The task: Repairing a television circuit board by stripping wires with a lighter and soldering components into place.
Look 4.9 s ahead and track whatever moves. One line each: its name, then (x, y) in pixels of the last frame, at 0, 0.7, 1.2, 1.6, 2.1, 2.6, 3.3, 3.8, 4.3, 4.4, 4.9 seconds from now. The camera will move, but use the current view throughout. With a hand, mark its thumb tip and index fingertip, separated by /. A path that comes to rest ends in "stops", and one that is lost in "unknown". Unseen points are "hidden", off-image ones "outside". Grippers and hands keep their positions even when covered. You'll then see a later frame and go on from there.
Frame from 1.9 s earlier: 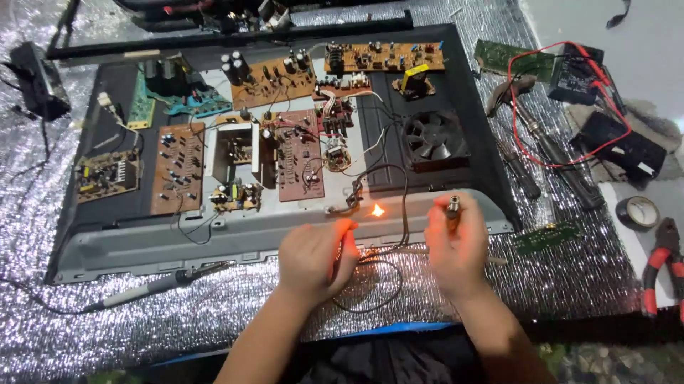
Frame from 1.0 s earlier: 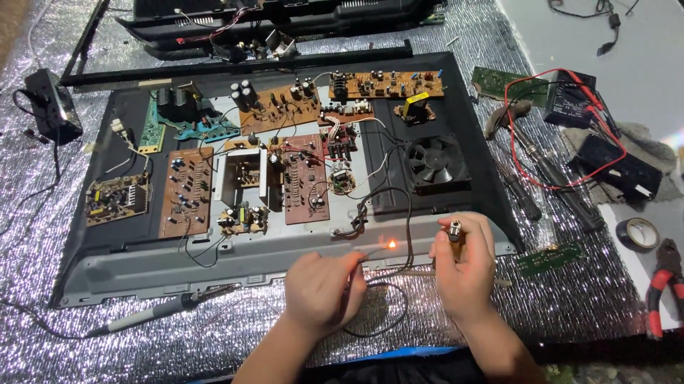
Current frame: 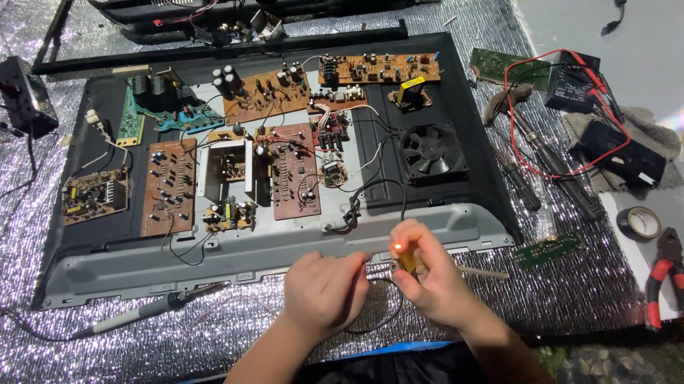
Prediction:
yellow lighter: (406, 261) (407, 266) (409, 267) (410, 266) (447, 237) (453, 230) (454, 248) (419, 293) (393, 296) stops
black USB cable: (404, 213) (404, 213) (404, 213) (404, 213) (404, 213) (404, 213) (404, 213) (404, 213) (395, 262) (391, 263) (382, 266)
left hand: (361, 267)/(365, 255) (363, 272)/(367, 253) (363, 270)/(366, 254) (362, 270)/(365, 253) (359, 266)/(363, 252) (359, 267)/(365, 255) (352, 264)/(357, 250) (246, 337)/(242, 324) (264, 336)/(261, 343) stops
right hand: (399, 279)/(396, 250) (401, 271)/(390, 243) (402, 269)/(390, 239) (404, 270)/(392, 239) (429, 252)/(433, 221) (437, 247)/(439, 219) (436, 253)/(435, 229) (415, 330)/(416, 290) (328, 301)/(317, 276) (321, 306)/(313, 289) (314, 322)/(294, 301)

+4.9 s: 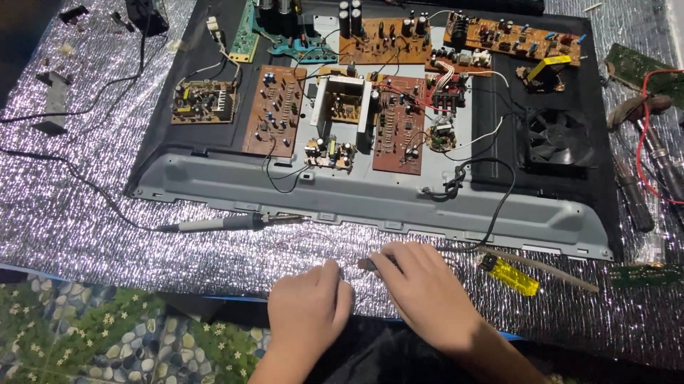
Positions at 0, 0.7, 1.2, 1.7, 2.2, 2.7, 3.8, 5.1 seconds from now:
short thin dark wire: hidden hidden (344, 265) (344, 258) (363, 260) (374, 263) (388, 278) (392, 283)
black USB cable: (481, 245) (482, 245) (484, 245) (483, 243) (485, 244) (498, 241) (508, 239) (506, 242)
left hand: (336, 278)/(329, 284) (337, 279)/(329, 284) (333, 278)/(328, 282) (334, 268)/(338, 269) (357, 270)/(362, 260) (367, 285)/(370, 261) (378, 290)/(381, 267) (380, 294)/(385, 274)
right hand: (386, 282)/(372, 256) (381, 280)/(370, 255) (392, 284)/(377, 256) (391, 277)/(387, 252) (409, 270)/(402, 251) (438, 280)/(428, 256) (416, 287)/(419, 274) (426, 299)/(439, 301)

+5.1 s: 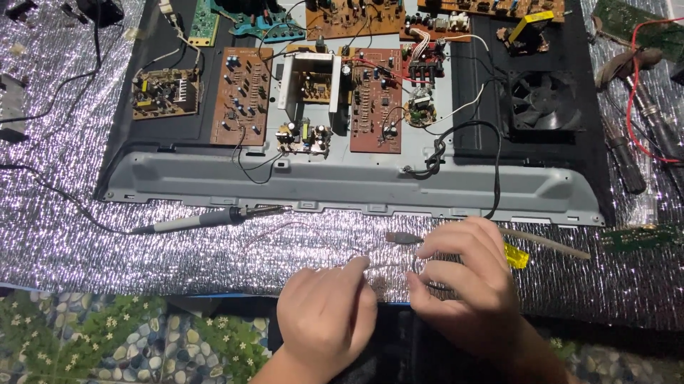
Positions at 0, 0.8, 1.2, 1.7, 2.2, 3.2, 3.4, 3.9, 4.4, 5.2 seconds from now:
short thin dark wire: (374, 269) (382, 271) (378, 267) (381, 275) (386, 281) (377, 279) (369, 280) hidden hidden hidden
left hand: (363, 281)/(366, 260) (370, 282)/(373, 264) (362, 278)/(367, 261) (364, 278)/(369, 264) (372, 283)/(377, 266) (358, 280)/(365, 266) (346, 275)/(350, 260) (280, 255)/(286, 239) (281, 257)/(287, 242) (316, 267)/(323, 250)
right hand: (411, 281)/(424, 282) (420, 280)/(418, 273) (407, 283)/(410, 263) (403, 291)/(413, 284) (405, 296)/(415, 294) (411, 290)/(430, 302) (407, 306)/(412, 303) (367, 266)/(357, 250) (364, 256)/(361, 249) unknown

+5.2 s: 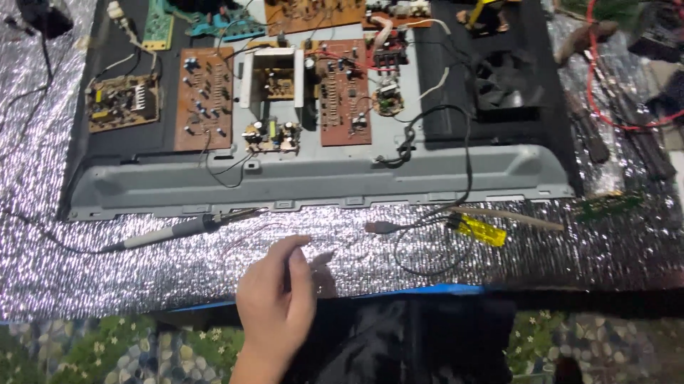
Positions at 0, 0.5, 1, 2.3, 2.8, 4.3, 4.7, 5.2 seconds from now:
short thin dark wire: hidden hidden (467, 335) (437, 121) (435, 122) (477, 123) (461, 127) (451, 138)
left hand: (300, 258)/(305, 241) (394, 299)/(410, 265) (451, 341)/(472, 320) (434, 144)/(434, 118) (410, 124)/(411, 121) (433, 133)/(434, 133) (419, 130)/(423, 127) (429, 136)/(436, 130)

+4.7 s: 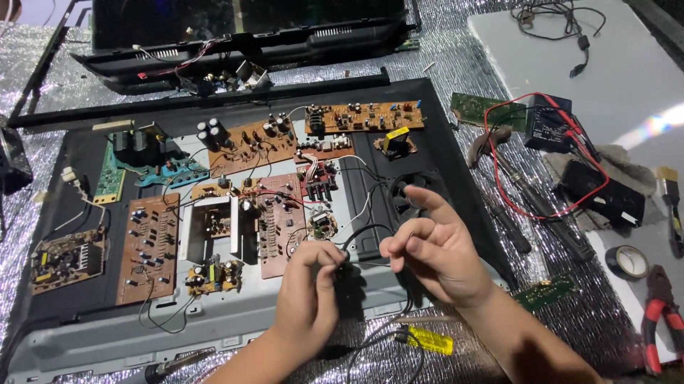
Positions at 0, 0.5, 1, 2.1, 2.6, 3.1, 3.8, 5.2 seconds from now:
short thin dark wire: (369, 259) (361, 269) (364, 276) (387, 266) (389, 284) (384, 285) (384, 284) hidden
left hand: (331, 266)/(334, 264) (343, 267)/(349, 261) (342, 267)/(342, 251) (383, 320)/(378, 260) (372, 304)/(374, 293) (365, 291)/(373, 296) (368, 304)/(367, 300) unknown
right hand: (410, 243)/(406, 188) (379, 271)/(382, 264) (378, 282)/(370, 262) (394, 242)/(401, 225) (395, 246)/(399, 227) (379, 250)/(379, 233) (387, 243)/(385, 229) (481, 171)/(474, 165)

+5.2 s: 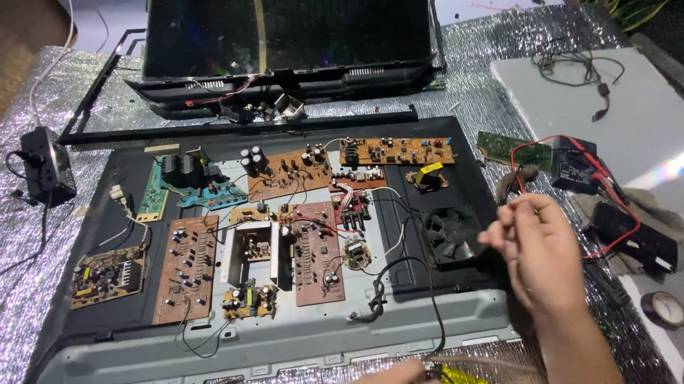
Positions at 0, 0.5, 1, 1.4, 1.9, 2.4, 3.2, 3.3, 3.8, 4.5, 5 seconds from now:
right hand: (519, 207)/(511, 200) (539, 198)/(528, 193) (489, 231)/(481, 216) (468, 255)/(461, 244) (460, 270)/(448, 254) (459, 266)/(449, 252) (456, 269)/(446, 255) (460, 271)/(448, 257) (452, 276)/(441, 260) (440, 288)/(440, 270) (431, 298)/(430, 283)

